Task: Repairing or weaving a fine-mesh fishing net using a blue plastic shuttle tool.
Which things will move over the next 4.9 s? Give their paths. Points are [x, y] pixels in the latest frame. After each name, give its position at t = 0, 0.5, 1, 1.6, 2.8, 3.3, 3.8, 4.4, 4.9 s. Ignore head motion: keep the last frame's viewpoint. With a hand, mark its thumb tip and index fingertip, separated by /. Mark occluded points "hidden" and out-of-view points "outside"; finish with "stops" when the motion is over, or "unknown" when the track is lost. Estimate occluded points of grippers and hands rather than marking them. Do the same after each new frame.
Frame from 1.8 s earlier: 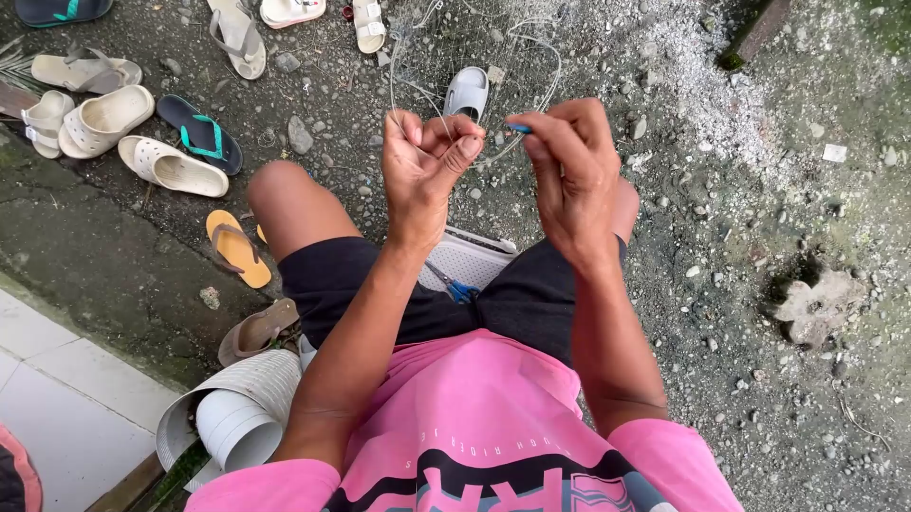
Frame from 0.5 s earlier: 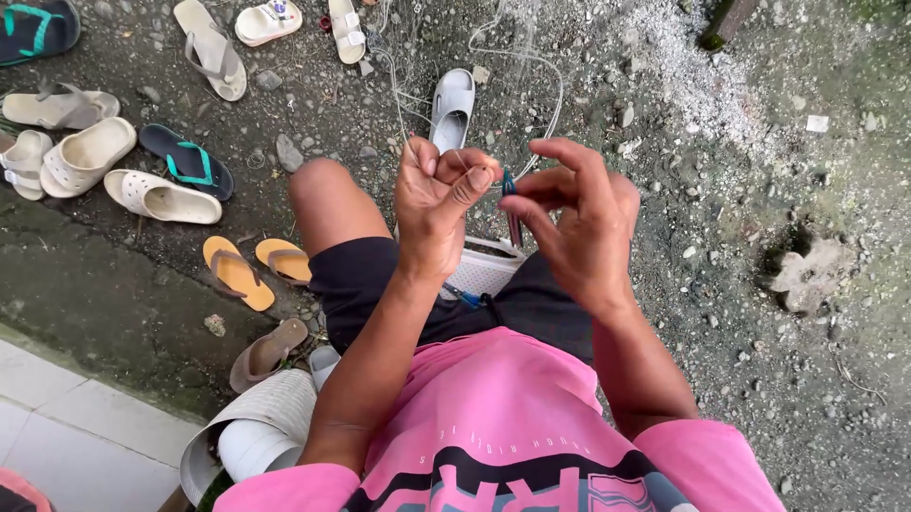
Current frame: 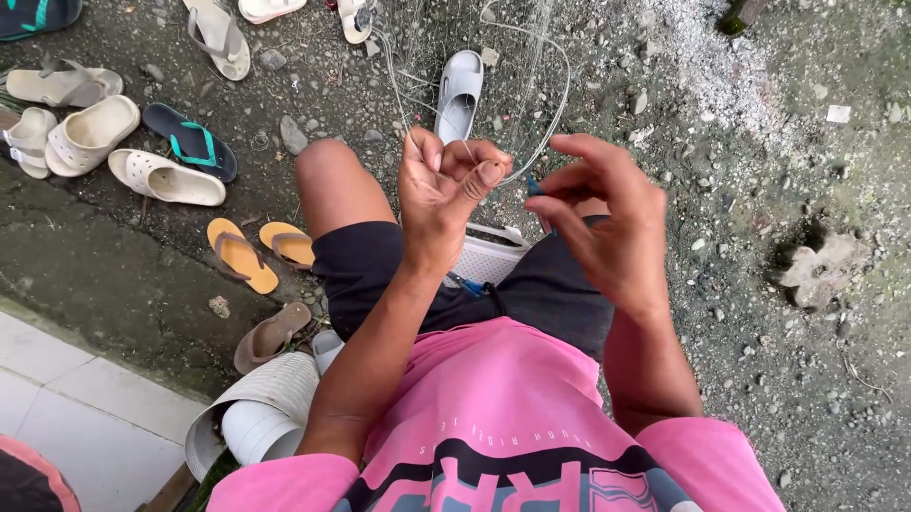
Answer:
blue plastic netting shuttle: [538, 196] [687, 272] [635, 257] [536, 300] [528, 165] [530, 215] [532, 257] [513, 170] [480, 181]
clear fine-mesh fishing net: [434, 78] [448, 89] [456, 98] [476, 103] [508, 25] [501, 34] [475, 64] [443, 80] [448, 70]
left hand: [498, 163]/[442, 160] [513, 183]/[453, 178] [523, 184]/[463, 182] [502, 203]/[451, 193] [492, 153]/[457, 168] [481, 163]/[449, 184] [483, 166]/[460, 157] [462, 165]/[470, 169] [464, 163]/[475, 167]
right hand: [528, 199]/[556, 137] [674, 278]/[674, 275] [595, 236]/[579, 227] [519, 276]/[493, 265] [535, 161]/[537, 149] [542, 318]/[530, 298] [522, 246]/[502, 230] [519, 167]/[521, 161] [487, 184]/[473, 168]

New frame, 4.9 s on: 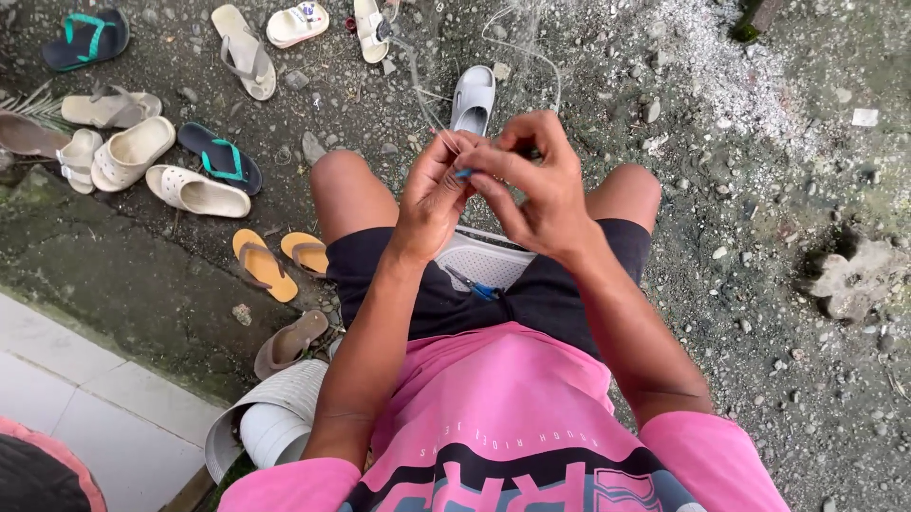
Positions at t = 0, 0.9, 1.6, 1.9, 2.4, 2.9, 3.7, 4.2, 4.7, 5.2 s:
blue plastic netting shuttle: [473, 171] [550, 161] [503, 166] [500, 169] [498, 153] [528, 156] [507, 240] [522, 220] [503, 170] [473, 198]
clear fine-mesh fishing net: [444, 71] [460, 81] [449, 82] [450, 84] [461, 85] [466, 94] [477, 103] [464, 103] [467, 106] [480, 99]
left hand: [461, 157]/[473, 162] [476, 183]/[462, 171] [449, 155]/[440, 172] [445, 154]/[445, 170] [474, 175]/[461, 163] [467, 183]/[463, 169] [487, 203]/[467, 187] [459, 184]/[453, 190] [450, 168]/[453, 190] [463, 174]/[462, 186]
right hand: [479, 173]/[466, 158] [513, 163]/[509, 168] [491, 167]/[495, 151] [487, 165]/[493, 165] [513, 151]/[487, 139] [515, 159]/[534, 150] [471, 263]/[459, 219] [508, 225]/[480, 198] [498, 160]/[500, 147] [451, 228]/[466, 194]

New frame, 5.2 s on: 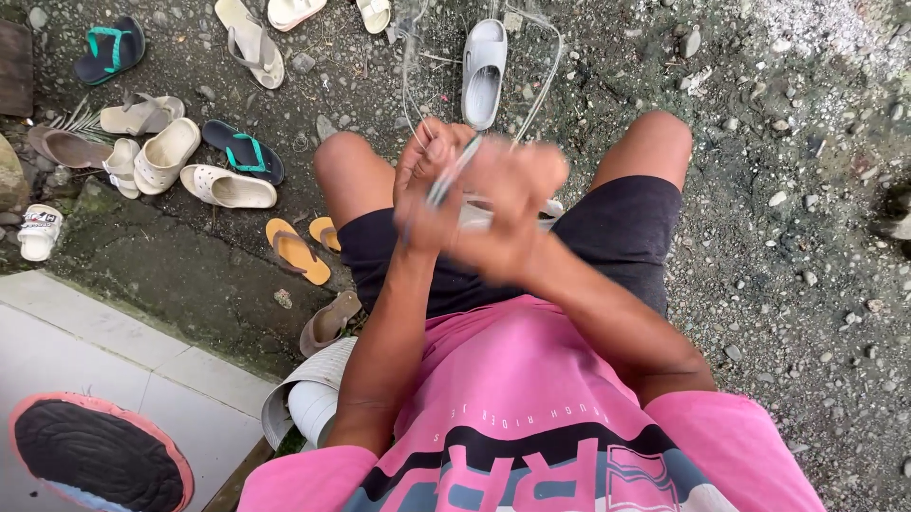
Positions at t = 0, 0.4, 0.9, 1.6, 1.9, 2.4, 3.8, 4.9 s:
blue plastic netting shuttle: [450, 176] [467, 201] [489, 234] [474, 169] [467, 179] [418, 421] [471, 160] [461, 153]
clear fine-mesh fishing net: [447, 64] [436, 69] [425, 83] [429, 90] [437, 84] [425, 88] [430, 77] [451, 51]
left hand: [437, 151]/[442, 163] [451, 148]/[435, 163] [415, 161]/[411, 161] [434, 174]/[432, 154] [436, 179]/[441, 161] [467, 226]/[428, 182] [436, 153]/[434, 161] [459, 124]/[455, 129]
right hand: [430, 210]/[442, 173] [488, 197]/[499, 149] [462, 245]/[449, 216] [480, 163]/[485, 155] [474, 196]/[472, 157] [408, 443]/[374, 447] [469, 159]/[478, 158] [444, 212]/[452, 131]

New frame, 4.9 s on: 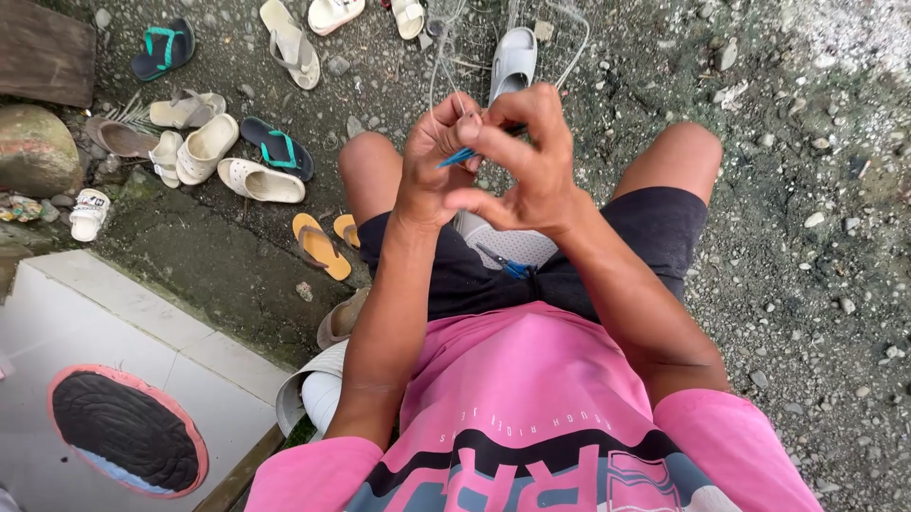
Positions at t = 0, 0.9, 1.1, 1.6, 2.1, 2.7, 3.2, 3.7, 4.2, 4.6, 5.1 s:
blue plastic netting shuttle: [473, 151] [505, 239] [535, 198] [482, 138] [463, 152] [506, 208] [499, 160] [545, 195] [556, 222] [472, 318] [510, 151]
clear fine-mesh fishing net: [470, 54] [450, 75] [435, 81] [427, 88] [435, 78] [438, 82] [445, 85] [448, 98] [447, 102] [452, 95] [444, 94]
left hand: [473, 124]/[471, 129] [464, 154]/[440, 156] [433, 159]/[420, 154] [446, 168]/[433, 157] [460, 173]/[442, 158] [426, 159]/[437, 159] [466, 165]/[453, 160] [476, 175]/[460, 166] [468, 175]/[451, 167] [471, 168]/[440, 150] [459, 156]/[438, 149]
right hand: [454, 207]/[465, 129] [484, 222]/[467, 212] [509, 195]/[482, 175] [482, 132]/[495, 120] [464, 171]/[451, 120] [490, 193]/[502, 175] [493, 172]/[500, 141] [523, 202]/[542, 157] [534, 203]/[509, 180] [484, 331]/[448, 288] [504, 137]/[513, 142]

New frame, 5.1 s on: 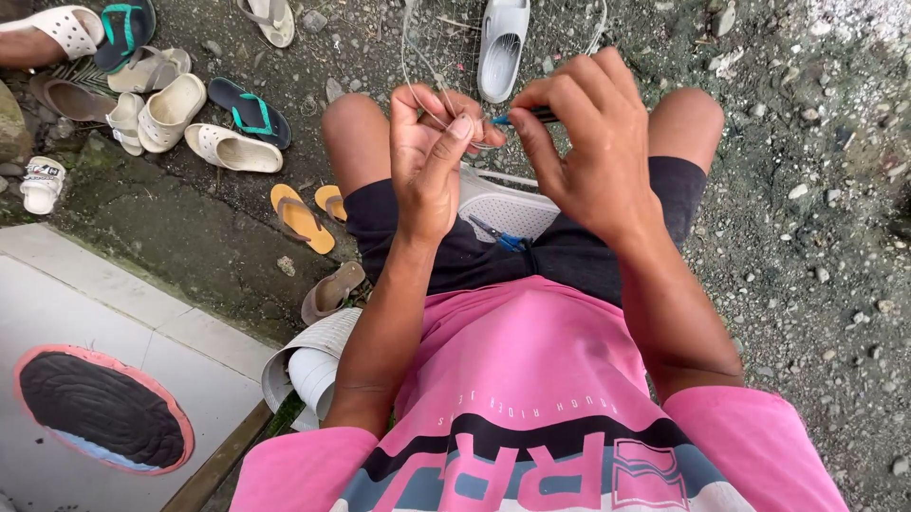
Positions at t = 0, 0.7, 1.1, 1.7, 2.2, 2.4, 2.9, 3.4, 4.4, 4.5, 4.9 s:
blue plastic netting shuttle: [521, 118] [520, 125] [488, 110] [487, 306] [469, 284] [559, 277] [535, 189] [516, 121] [523, 164] [477, 164] [351, 165]
clear fine-mesh fishing net: [448, 51] [478, 23] [481, 30] [472, 35] [483, 18] outside [462, 13] [444, 28] [469, 35] [478, 33] [452, 37]
left hand: [464, 124]/[441, 115] [492, 117]/[479, 99] [486, 135]/[458, 97] [481, 133]/[460, 106] [487, 140]/[447, 116] [455, 129]/[432, 95] [451, 111]/[428, 83] [456, 123]/[438, 102] [498, 176]/[455, 65] [489, 122]/[458, 56] [427, 107]/[438, 86]
right hand: [515, 102]/[525, 108] [488, 153]/[479, 119] [487, 222]/[513, 201] [474, 294]/[458, 286] [477, 283]/[437, 287] [558, 313]/[512, 260] [536, 114]/[541, 103] [493, 116]/[510, 112] [522, 167]/[503, 144] [434, 196]/[421, 183] [490, 234]/[506, 194]

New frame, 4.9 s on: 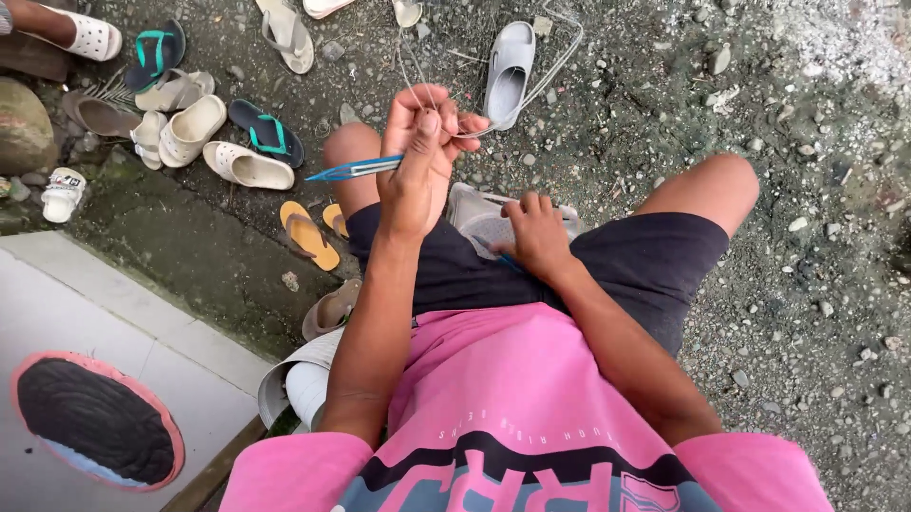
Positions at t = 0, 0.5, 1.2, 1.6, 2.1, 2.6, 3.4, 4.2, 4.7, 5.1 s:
blue plastic netting shuttle: [359, 169] [361, 184] [399, 203] [404, 204] [406, 200] [392, 181] [336, 152] [355, 158] [351, 160] [344, 173]
clear fine-mesh fishing net: [455, 57] [442, 58] [468, 75] [473, 75] [478, 76] [474, 70] [465, 44] [455, 51] [452, 53] [451, 62]
blue-handled scissors: [504, 257] [506, 231] [513, 160] [516, 159] [520, 154] [534, 139] [523, 150] [519, 176] [554, 153] [518, 114]
left hand: [431, 118]/[442, 101] [420, 126]/[425, 125] [454, 137]/[460, 136] [462, 138]/[467, 134] [466, 137]/[471, 133] [454, 123]/[458, 118] [406, 99]/[413, 102] [408, 105]/[411, 106] [410, 111]/[419, 112] [414, 122]/[418, 119]
right hand: [491, 249]/[507, 212] [528, 189]/[519, 177] [498, 144]/[503, 144] [503, 139]/[505, 141] [509, 137]/[508, 141] [526, 129]/[520, 130] [552, 105]/[553, 115] [537, 142]/[538, 147] [561, 121]/[555, 123] [512, 107]/[517, 113]

